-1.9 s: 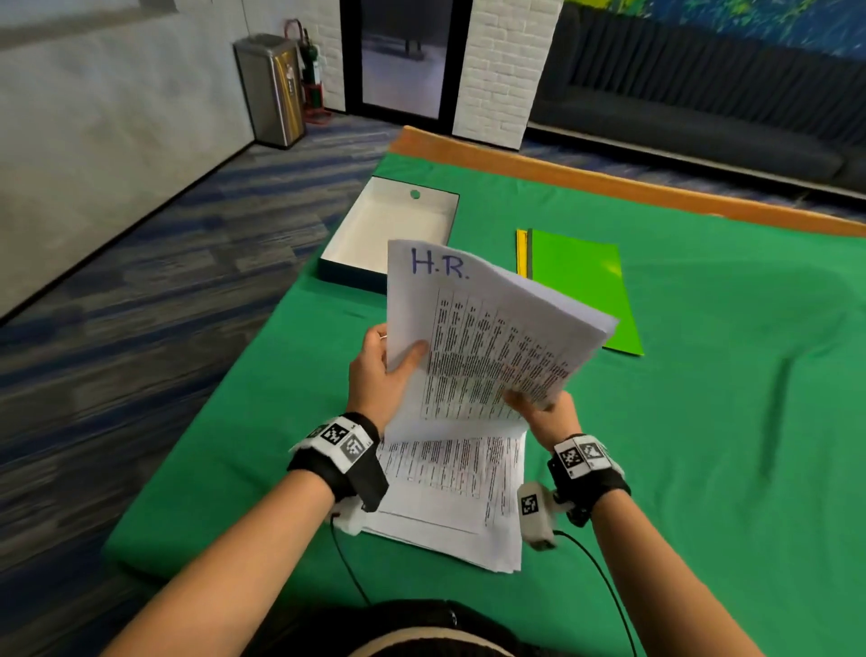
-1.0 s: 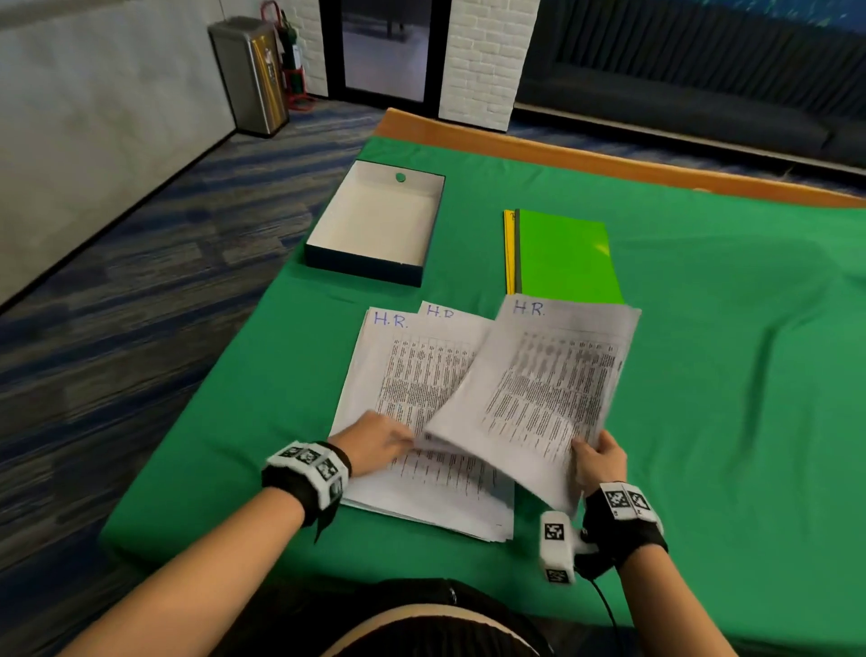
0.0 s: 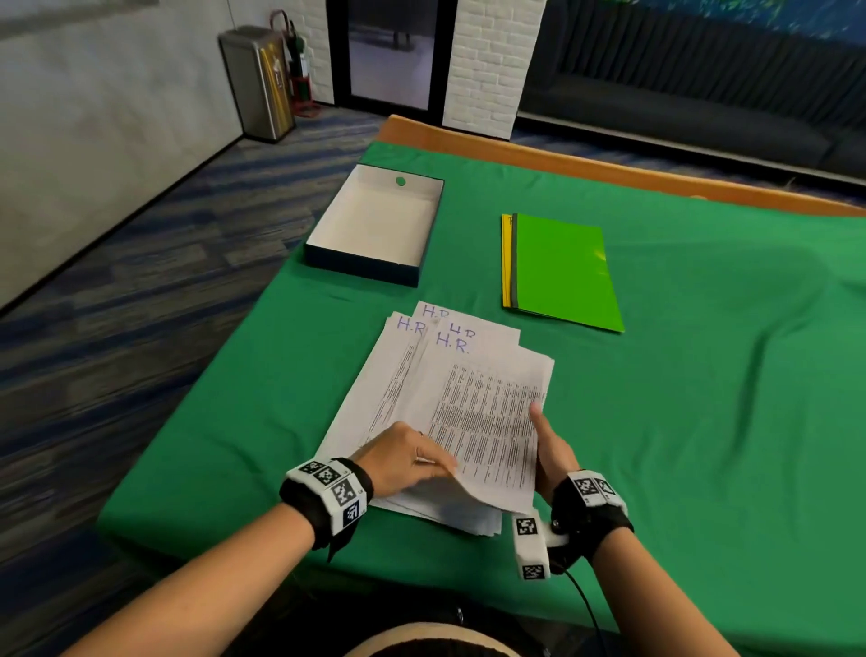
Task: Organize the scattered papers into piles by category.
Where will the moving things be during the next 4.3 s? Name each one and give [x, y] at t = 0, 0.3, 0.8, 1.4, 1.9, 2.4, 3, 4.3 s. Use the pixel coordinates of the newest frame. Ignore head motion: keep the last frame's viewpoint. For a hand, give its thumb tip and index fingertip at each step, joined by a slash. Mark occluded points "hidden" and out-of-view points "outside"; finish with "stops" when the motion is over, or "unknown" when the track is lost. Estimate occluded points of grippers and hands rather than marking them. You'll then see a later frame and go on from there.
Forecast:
stack of papers marked H.R.: [484, 420] [486, 423] [500, 423] [573, 426] [589, 425] [609, 426] stops
printed sheet marked H.R.: [379, 386] [379, 386] [379, 386] [427, 410] [440, 400] [451, 324] [592, 399] [605, 409]
papers marked Receptionist: hidden hidden hidden hidden hidden [433, 475] [436, 418] [454, 388]
left hand: [447, 476]/[455, 466] [420, 424]/[412, 411] [414, 451]/[393, 410] [393, 439]/[361, 394] [375, 408]/[366, 396] [389, 333]/[388, 339] [386, 447]/[362, 409] [376, 395]/[369, 393]
right hand: [516, 408]/[504, 435] [515, 455]/[516, 458] [540, 464]/[544, 469] [611, 471]/[620, 458] [584, 447]/[618, 423] [493, 397]/[502, 399] [638, 483]/[630, 482] [490, 408]/[496, 412]

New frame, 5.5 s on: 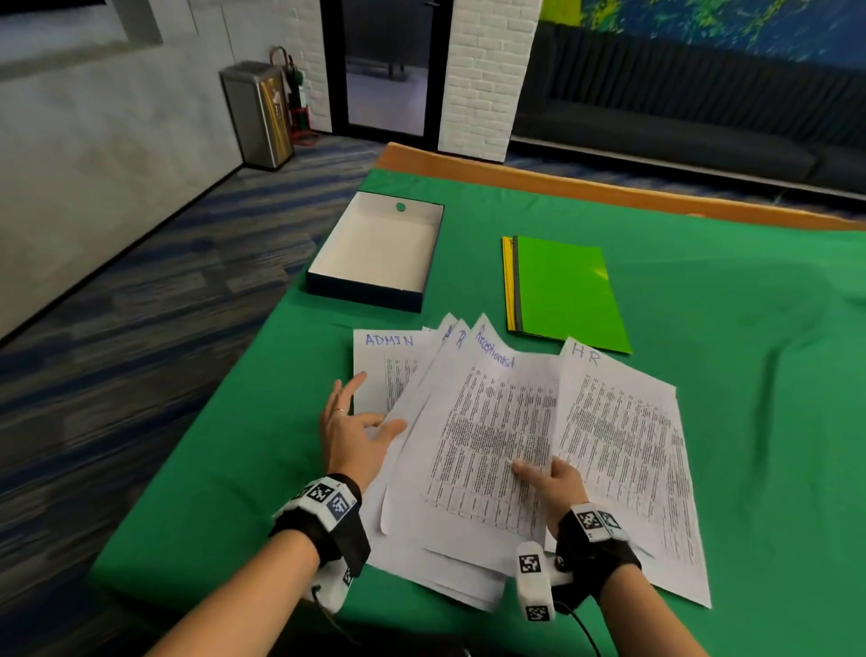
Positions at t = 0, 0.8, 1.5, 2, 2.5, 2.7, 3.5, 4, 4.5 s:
stack of papers marked H.R.: [625, 458] [625, 458] [625, 458] [625, 458] [605, 443] [606, 442] [613, 447] [610, 444] [686, 366]
printed sheet marked H.R.: [620, 440] [620, 440] [620, 440] [620, 440] [608, 434] [607, 432] [617, 436] [615, 434] [702, 359]
papers marked Receptionist: [474, 447] [502, 448] [481, 466] [485, 466] [457, 465] [456, 468] [456, 477] [459, 494] [460, 496]
papers marked ADMIN: [382, 373] [382, 373] [390, 406] [382, 399] [375, 370] [375, 370] [375, 370] [376, 407] [376, 408]
left hand: [403, 423]/[393, 432] [361, 415]/[355, 386] [394, 425]/[372, 448] [383, 413]/[355, 389] [405, 449]/[384, 426] [400, 446]/[387, 432] [384, 456]/[377, 452] [401, 477]/[373, 466] [401, 474]/[375, 464]
right hand: [512, 467]/[516, 463] [539, 477]/[540, 468] [524, 490]/[524, 479] [527, 488]/[529, 475] [620, 477]/[679, 489] [606, 486]/[687, 512] [616, 505]/[639, 509] [615, 492]/[637, 492] [666, 438]/[686, 439]

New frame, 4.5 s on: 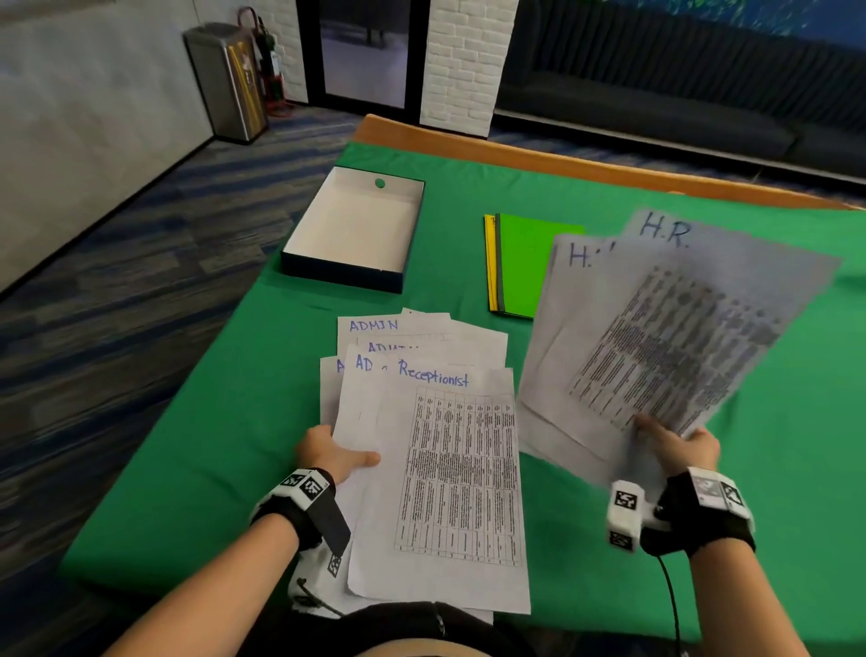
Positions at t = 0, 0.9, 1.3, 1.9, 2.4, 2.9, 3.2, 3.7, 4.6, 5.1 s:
stack of papers marked H.R.: [663, 345] [602, 343] [508, 409] [521, 397] [517, 439] [482, 451] [478, 456] [542, 389] [528, 358] [517, 447]
printed sheet marked H.R.: [679, 339] [612, 329] [511, 400] [524, 390] [520, 432] [482, 451] [479, 456] [549, 382] [528, 358] [517, 447]
papers marked Receptionist: [441, 477] [412, 425] [387, 425] [395, 408] [403, 450] [394, 492] [395, 496] [432, 317] hidden hidden
papers marked ADMIN: [355, 393] [350, 377] [351, 377] [362, 365] [357, 402] [358, 402] [358, 402] [358, 402] [358, 402] [392, 443]
left hand: [382, 457]/[356, 447] [372, 414]/[353, 405] [379, 414]/[362, 397] [373, 376]/[375, 378] [362, 404]/[354, 391] [404, 424]/[376, 392] [427, 440]/[368, 403] [464, 383]/[443, 341] [403, 427]/[364, 386] [386, 436]/[363, 380]
right hand: [642, 415]/[661, 416] [580, 403]/[590, 400] [523, 471]/[527, 457] [521, 461]/[535, 447] [537, 489]/[546, 470] [515, 494]/[528, 472] [528, 482]/[531, 466] [539, 415]/[555, 413] [545, 408]/[547, 404] [542, 483]/[547, 484]

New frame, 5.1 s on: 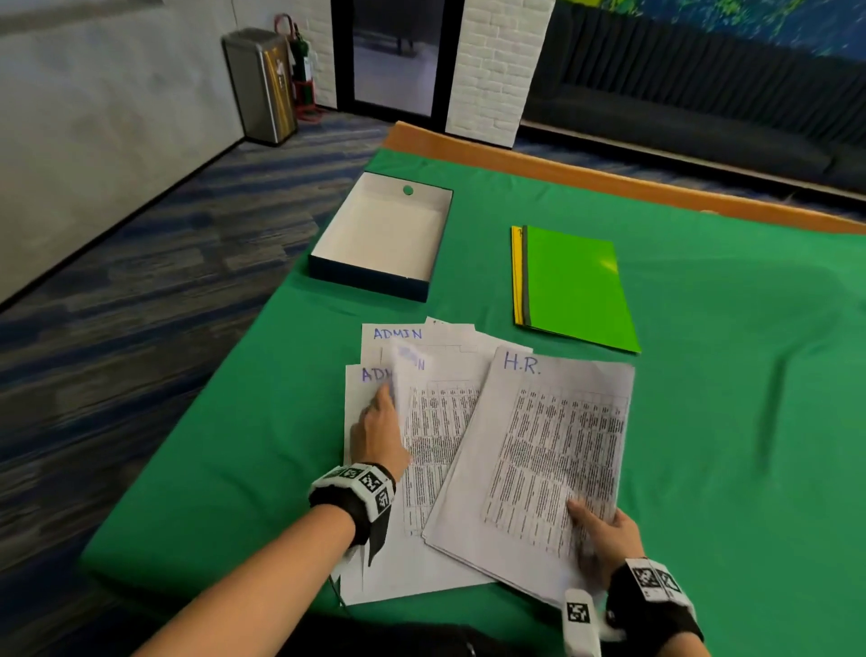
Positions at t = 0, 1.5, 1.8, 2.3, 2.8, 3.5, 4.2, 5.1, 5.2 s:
stack of papers marked H.R.: [541, 467] [525, 480] [523, 477] [525, 476] [510, 461] [527, 433] [544, 371] [592, 436] [587, 437]
printed sheet marked H.R.: [541, 467] [525, 480] [523, 477] [525, 476] [510, 461] [527, 433] [544, 371] [592, 436] [587, 437]
papers marked ADMIN: [422, 461] [414, 450] [412, 445] [417, 432] [421, 386] [553, 289] [549, 267] hidden hidden
papers marked Receptionist: hidden hidden hidden hidden hidden [414, 383] [414, 383] [455, 450] [450, 445]
left hand: [406, 448]/[385, 388] [398, 400]/[349, 345] [404, 397]/[367, 379] [399, 385]/[372, 360] [423, 416]/[415, 410] [476, 428]/[468, 404] [468, 382]/[448, 365] [417, 447]/[396, 420] [409, 440]/[395, 423]
right hand: [565, 507]/[569, 508] [562, 511]/[567, 509] [559, 511]/[566, 508] [561, 508]/[568, 507] [543, 494]/[545, 495] [549, 452]/[581, 436] [530, 398]/[548, 382] [595, 497]/[611, 505] [598, 501]/[611, 507]

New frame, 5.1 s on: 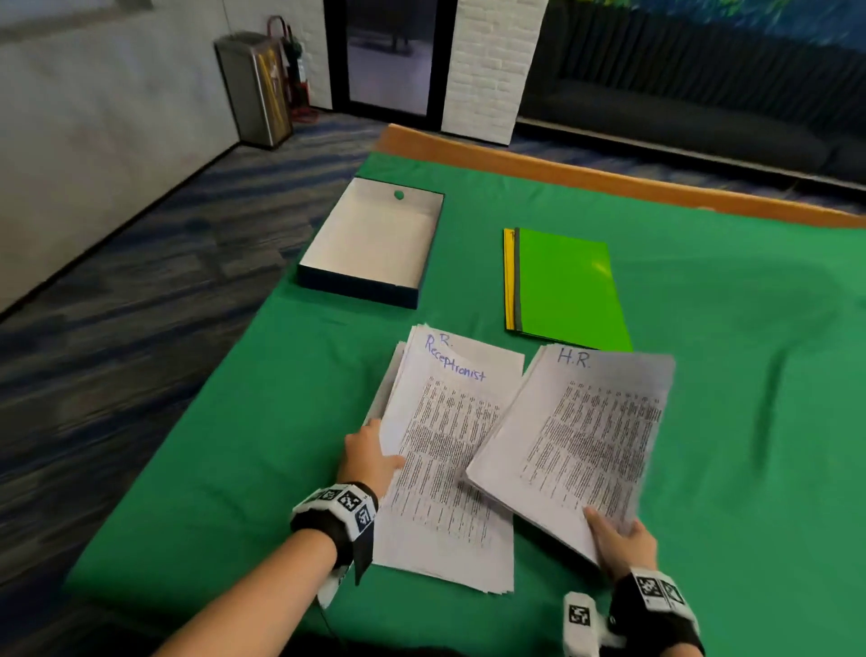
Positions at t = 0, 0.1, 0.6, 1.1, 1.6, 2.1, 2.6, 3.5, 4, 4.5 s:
stack of papers marked H.R.: [582, 444] [578, 445] [531, 453] [539, 453] [538, 454] [538, 457] [537, 457] [539, 460] [539, 464] [566, 471]
printed sheet marked H.R.: [582, 444] [578, 445] [531, 453] [539, 453] [538, 454] [538, 457] [537, 457] [539, 460] [539, 464] [566, 471]
papers marked Receptionist: [444, 461] [439, 456] [416, 452] [429, 449] [428, 447] [431, 447] [430, 450] [441, 434] [443, 427] [435, 401]
left hand: [405, 459]/[384, 431] [397, 452]/[383, 435] [383, 441]/[382, 429] [412, 471]/[394, 443] [407, 462]/[408, 433] [405, 462]/[395, 453] [405, 452]/[404, 436] [425, 452]/[422, 420] [409, 460]/[404, 449] [390, 435]/[380, 424]
right hand: [585, 507]/[602, 514] [588, 511]/[602, 516] [557, 521]/[569, 516] [560, 518]/[572, 514] [560, 519]/[572, 514] [560, 520]/[573, 514] [560, 519]/[573, 513] [560, 521]/[573, 514] [556, 521]/[570, 515] [591, 530]/[611, 529]

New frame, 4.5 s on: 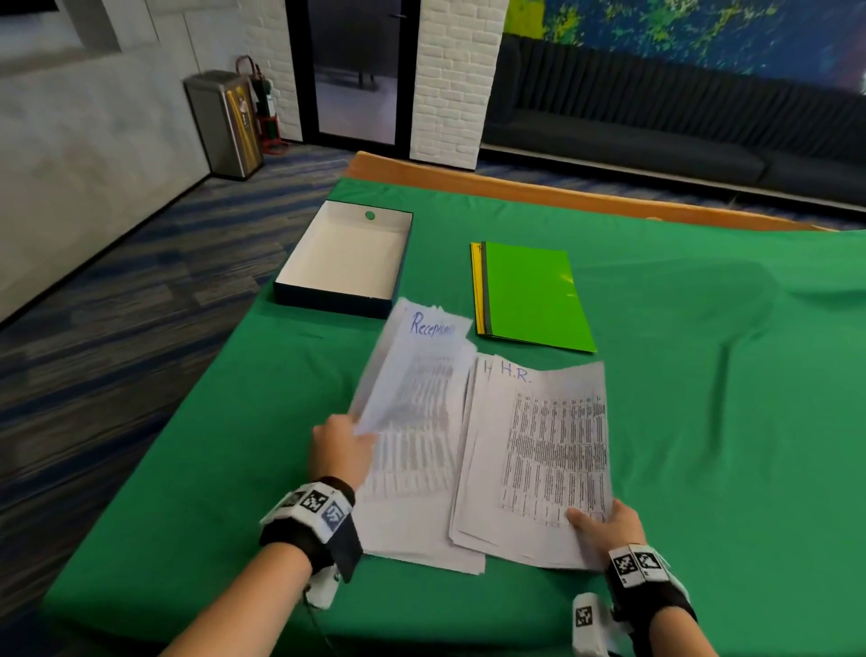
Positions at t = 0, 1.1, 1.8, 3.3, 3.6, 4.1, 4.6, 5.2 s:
stack of papers marked H.R.: [539, 458] [573, 469] stops
printed sheet marked H.R.: [539, 458] [573, 469] stops
papers marked Receptionist: [411, 400] [455, 470] [460, 460] [426, 460] [462, 441] [464, 458] [455, 476] [610, 457]
left hand: [370, 434]/[359, 425] [363, 420]/[343, 410] [389, 413]/[392, 433] [363, 420]/[360, 422] [365, 403]/[356, 400] [370, 417]/[348, 404] [413, 400]/[410, 389] [503, 436]/[488, 424]
right hand: [566, 513]/[585, 511] [492, 491]/[499, 482] [497, 483]/[500, 476] [479, 473]/[470, 464] [511, 469]/[514, 458] [511, 492]/[513, 479] [473, 472]/[510, 479] [638, 473]/[641, 476]

